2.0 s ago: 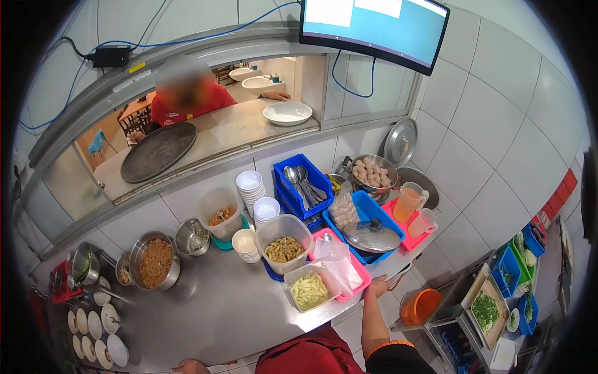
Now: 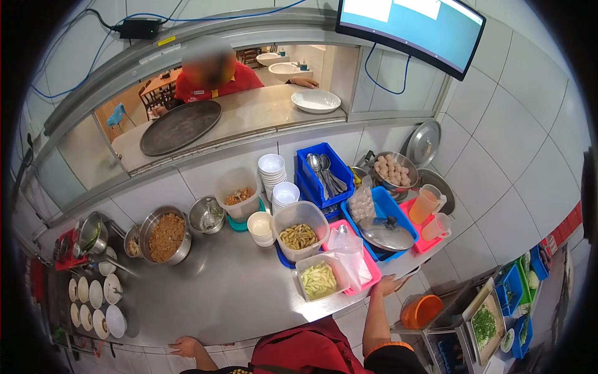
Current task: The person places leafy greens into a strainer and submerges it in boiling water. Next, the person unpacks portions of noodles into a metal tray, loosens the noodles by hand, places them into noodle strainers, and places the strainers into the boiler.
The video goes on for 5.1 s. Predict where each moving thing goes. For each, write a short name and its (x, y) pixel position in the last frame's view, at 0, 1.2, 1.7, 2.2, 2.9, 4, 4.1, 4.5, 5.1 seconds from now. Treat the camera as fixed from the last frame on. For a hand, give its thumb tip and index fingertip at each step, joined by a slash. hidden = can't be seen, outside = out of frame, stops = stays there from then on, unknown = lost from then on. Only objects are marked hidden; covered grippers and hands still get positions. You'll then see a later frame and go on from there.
left hand: (174, 342)/(166, 346) (178, 340)/(170, 345) (177, 337)/(170, 343) (175, 338)/(169, 344) (176, 340)/(169, 345) (174, 340)/(167, 343) (174, 339)/(166, 342) (187, 349)/(178, 351) outside
right hand: (395, 275)/(405, 280) (395, 275)/(402, 279) (396, 274)/(403, 279) (396, 274)/(403, 279) (396, 273)/(402, 279) (396, 273)/(402, 279) (396, 273)/(402, 279) (395, 274)/(401, 279) (350, 363)/(356, 366)

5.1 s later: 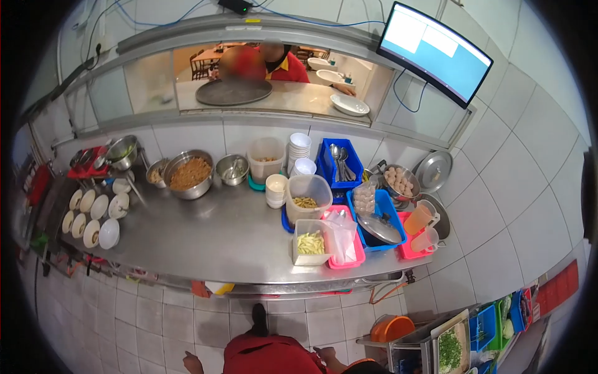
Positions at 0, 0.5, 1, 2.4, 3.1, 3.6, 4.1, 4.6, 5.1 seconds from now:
green basket of leafy greens: hidden (40, 224) (40, 224) (40, 224) (40, 224) (40, 224) (40, 224) (40, 224) (39, 251)
left hand: (190, 352)/(193, 357) (178, 362)/(177, 360) outside (56, 329)/(58, 331) (49, 309)/(51, 311) unknown
right hand: (313, 347)/(317, 354) (301, 326)/(302, 329) (207, 337)/(208, 337) (44, 218)/(44, 219) (55, 191)/(55, 193) (60, 193)/(59, 196) (57, 194)/(58, 193) (30, 240)/(30, 239) (34, 252)/(36, 248)

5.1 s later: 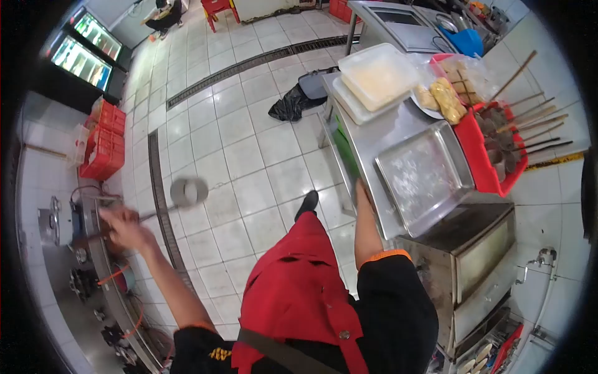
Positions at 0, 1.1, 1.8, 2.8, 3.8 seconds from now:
mesh strainer with brown handle: (189, 192) (229, 101) (236, 115) (252, 116) (263, 128)
green basket of leafy greens: (346, 154) (329, 145) hidden hidden hidden
left hand: (100, 209)/(119, 220) (188, 55)/(187, 69) (224, 55)/(216, 67) (252, 62)/(243, 73) (267, 76)/(254, 87)
right hand: (353, 184)/(362, 177) (340, 159)/(347, 154) unknown

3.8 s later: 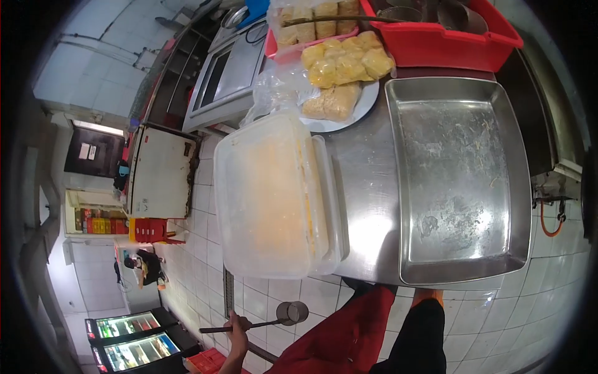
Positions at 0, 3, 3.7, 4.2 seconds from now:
mesh strainer with brown handle: (292, 312) (304, 317) (301, 324) (290, 323)
green basket of leafy greens: hidden (409, 292) (389, 311) (393, 314)
left hand: (231, 311)/(239, 328) (256, 299)/(262, 307) (230, 321)/(234, 337) (226, 321)/(230, 335)

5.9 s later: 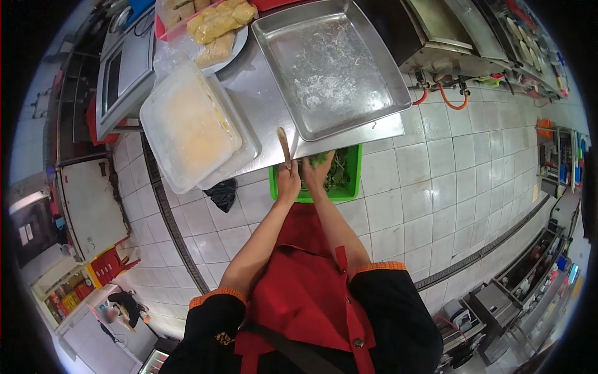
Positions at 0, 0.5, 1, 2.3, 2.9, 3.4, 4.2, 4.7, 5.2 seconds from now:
mesh strainer with brown handle: (305, 170) (303, 174) (302, 175) (288, 209) (353, 223) (423, 141) (372, 147) outside outside
handful of leafy greens: (318, 161) (304, 173) (303, 174) (287, 207) (341, 211) (479, 162) (424, 131) outside outside
left hand: (294, 158)/(293, 162) (291, 173)/(287, 167) (289, 165)/(289, 162) (241, 202)/(247, 226) (309, 172)/(302, 215) (404, 109)/(399, 195) (340, 295)/(387, 272) unknown
right hand: (304, 153)/(329, 140) (302, 173)/(305, 164) (306, 171)/(309, 165) (300, 222)/(280, 186) (354, 211)/(340, 202) (466, 77)/(460, 60) outside unknown

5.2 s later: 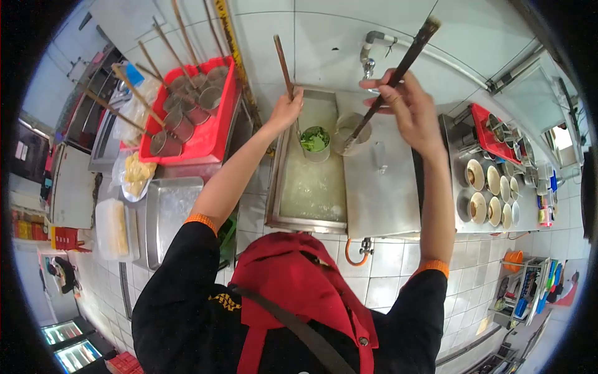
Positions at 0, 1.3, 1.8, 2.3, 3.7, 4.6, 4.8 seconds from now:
mesh strainer with brown handle: (315, 143) (291, 104) stops
mesh strainer with black handle: (352, 134) (309, 105) stops
clear plastic bag of noodles: (133, 116) (133, 116) (133, 116) (133, 116) (128, 194) (185, 230) (185, 234)
left hand: (303, 88)/(297, 106) (175, 212)/(175, 204) (106, 237)/(109, 232) (104, 164)/(104, 157) (83, 216)/(84, 194) (160, 241)/(163, 238) (161, 240)/(162, 239)
right hand: (384, 85)/(380, 79) (299, 69)/(328, 50) (281, 178)/(297, 162) (189, 205)/(194, 195) (102, 228)/(110, 206) (175, 243)/(179, 238) (179, 246)/(177, 238)

